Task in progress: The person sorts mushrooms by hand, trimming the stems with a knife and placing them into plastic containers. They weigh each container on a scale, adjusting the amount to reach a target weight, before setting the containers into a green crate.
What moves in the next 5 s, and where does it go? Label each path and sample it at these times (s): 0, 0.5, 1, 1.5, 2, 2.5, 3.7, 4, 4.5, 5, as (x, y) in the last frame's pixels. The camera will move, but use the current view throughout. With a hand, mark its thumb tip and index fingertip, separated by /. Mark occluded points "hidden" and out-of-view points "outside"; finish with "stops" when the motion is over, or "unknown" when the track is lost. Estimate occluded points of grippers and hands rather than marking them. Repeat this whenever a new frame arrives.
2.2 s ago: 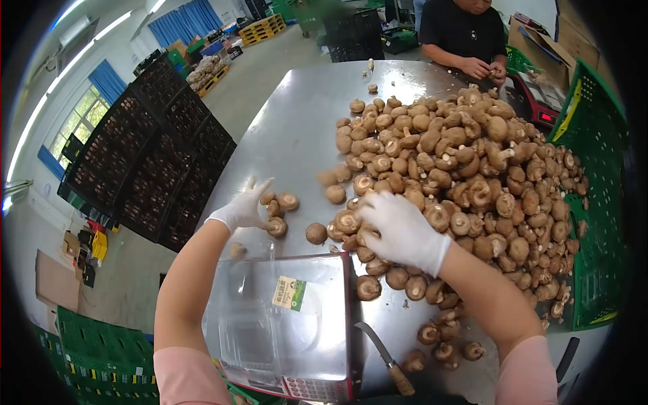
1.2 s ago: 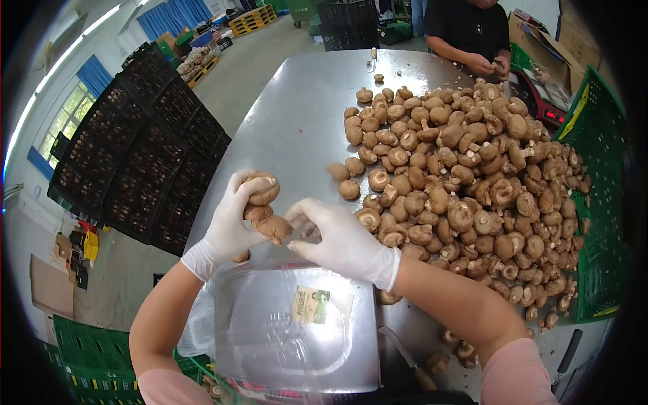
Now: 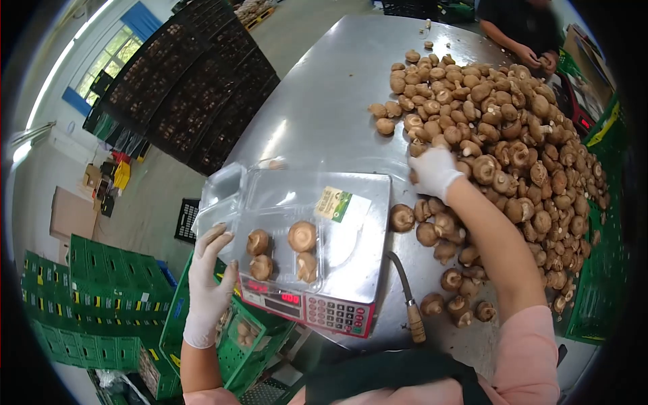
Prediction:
brown shiitake mushroom: hidden hidden (511, 273) (533, 307) hidden hidden hidden hidden hidden hidden
small handful of brown mushrooms: hidden hidden hidden hidden (487, 243) (501, 334) (506, 315) (503, 319) (499, 319) (491, 317)
brown shiitake mushroom: hidden hidden hidden hidden hidden (557, 261) (544, 292) (544, 319) hidden hidden
left hand: (231, 266)/(230, 236) (294, 276)/(308, 256) (367, 301)/(390, 280) (474, 300)/(483, 278) (489, 251)/(487, 235) (508, 332)/(508, 329) (509, 309)/(509, 294) (502, 294)/(515, 305) (499, 294)/(511, 310) (490, 303)/(498, 300)
right hand: (419, 179)/(418, 172) (479, 233)/(480, 205) (503, 289)/(522, 259) (537, 313)/(533, 292) (520, 249)/(529, 227) (565, 267)/(557, 249) (535, 300)/(548, 284) (535, 330)/(547, 310) (507, 403)/(513, 392) (546, 240)/(549, 223)

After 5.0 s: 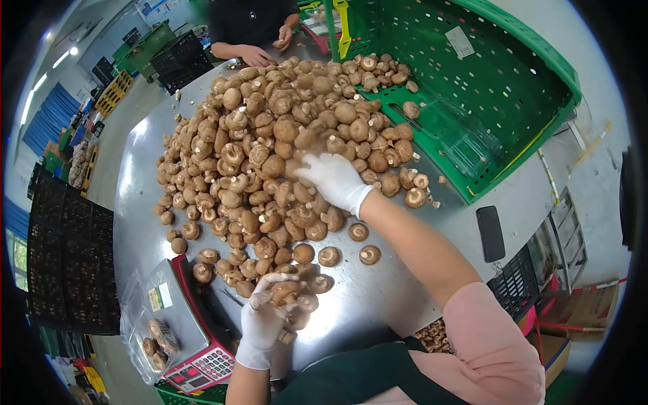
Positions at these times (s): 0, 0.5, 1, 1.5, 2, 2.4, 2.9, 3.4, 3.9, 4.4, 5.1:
small handful of brown mushrooms: (287, 295) (338, 242) (297, 245) (258, 247) (248, 302) (155, 370) hidden hidden hidden hidden hidden
brown shiitake mushroom: hidden (370, 252) (482, 308) hidden hidden hidden hidden hidden hidden hidden hidden
brown shiitake mushroom: hidden hidden hidden (305, 218) (439, 313) (280, 356) hidden hidden hidden hidden hidden
thick-stemmed brown mushroom: hidden hidden hidden hidden hidden hidden hidden (339, 230) (365, 238) (450, 255) hidden
left hand: (264, 288)/(282, 277) (345, 253)/(338, 209) (281, 203)/(287, 173) (274, 265)/(255, 227) (265, 322)/(246, 279) (172, 376)/(141, 354) (139, 354)/(125, 338) (167, 365)/(149, 344) (321, 272)/(325, 246) (376, 205)/(381, 180) (340, 209)/(360, 203)
right hand: (316, 182)/(301, 170) (346, 225)/(334, 231) (465, 314)/(460, 298) (317, 231)/(307, 212) (436, 318)/(435, 303) (258, 348)/(254, 341) (150, 360)/(136, 348) (346, 248)/(341, 227) (367, 259)/(362, 221) (463, 269)/(442, 237) (469, 305)/(461, 293)

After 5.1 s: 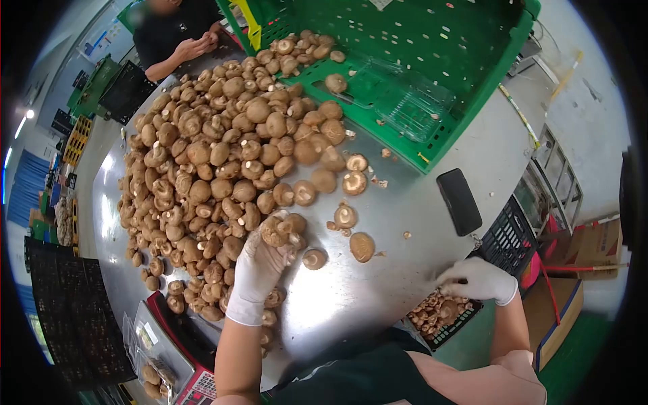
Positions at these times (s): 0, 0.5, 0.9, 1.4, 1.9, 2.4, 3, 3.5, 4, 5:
handful of shiitake mushrooms: (282, 231) (258, 251) (246, 258) (229, 269) (228, 344) (219, 370) (151, 393) outside (151, 391) (146, 387)
brown shiitake mushroom: hidden hidden (353, 187) (403, 198) hidden hidden hidden hidden hidden hidden
large brown mushroom: hidden hidden hidden hidden hidden hidden (285, 324) (264, 320) (217, 346) (194, 363)
left hand: (254, 227)/(281, 211) (236, 234)/(257, 233) (299, 202)/(305, 181) (231, 283)/(219, 246) (200, 338)/(220, 324) (193, 367)/(210, 353) (164, 399)/(146, 388) (137, 401)/(132, 396) (160, 392)/(135, 383) (154, 402)/(131, 385)
right hand: (440, 295)/(430, 281) (325, 190)/(307, 175) (364, 174)/(340, 172) (395, 172)/(383, 177) (322, 167)/(320, 159) (289, 239)/(276, 223) (297, 327)/(276, 315) (281, 332)/(256, 311) (228, 361)/(209, 336) (150, 383)/(130, 376)

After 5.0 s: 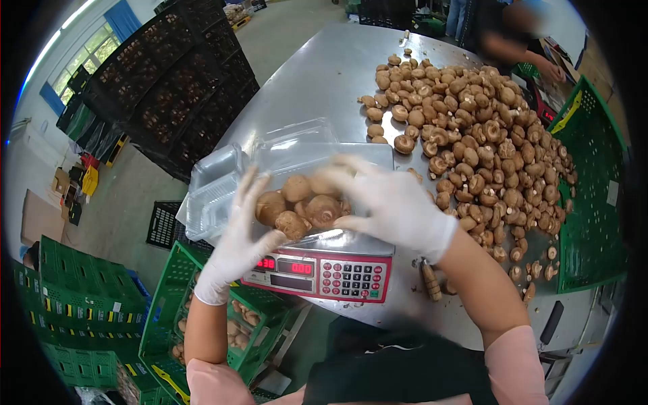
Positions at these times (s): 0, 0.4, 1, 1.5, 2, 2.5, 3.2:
handful of four brown mushrooms: (301, 212) (301, 212) (301, 212) (301, 212) (301, 212) (299, 207) (294, 200)
large brown mushroom: (444, 256) (431, 252) (371, 189) hidden hidden hidden hidden
round brown mushroom: (269, 208) (269, 208) (247, 195) (380, 294) (394, 86) hidden hidden
left hand: (285, 232)/(263, 175) (255, 213)/(247, 177) (259, 213)/(240, 187) (386, 310)/(381, 280) (405, 319)/(423, 304) (261, 167)/(249, 147) (252, 242)/(242, 211)
right hand: (349, 215)/(334, 177) (416, 219)/(405, 220) (362, 164)/(344, 153) (397, 305)/(394, 263) (522, 360)/(521, 357) (333, 263)/(328, 246) (351, 207)/(354, 177)

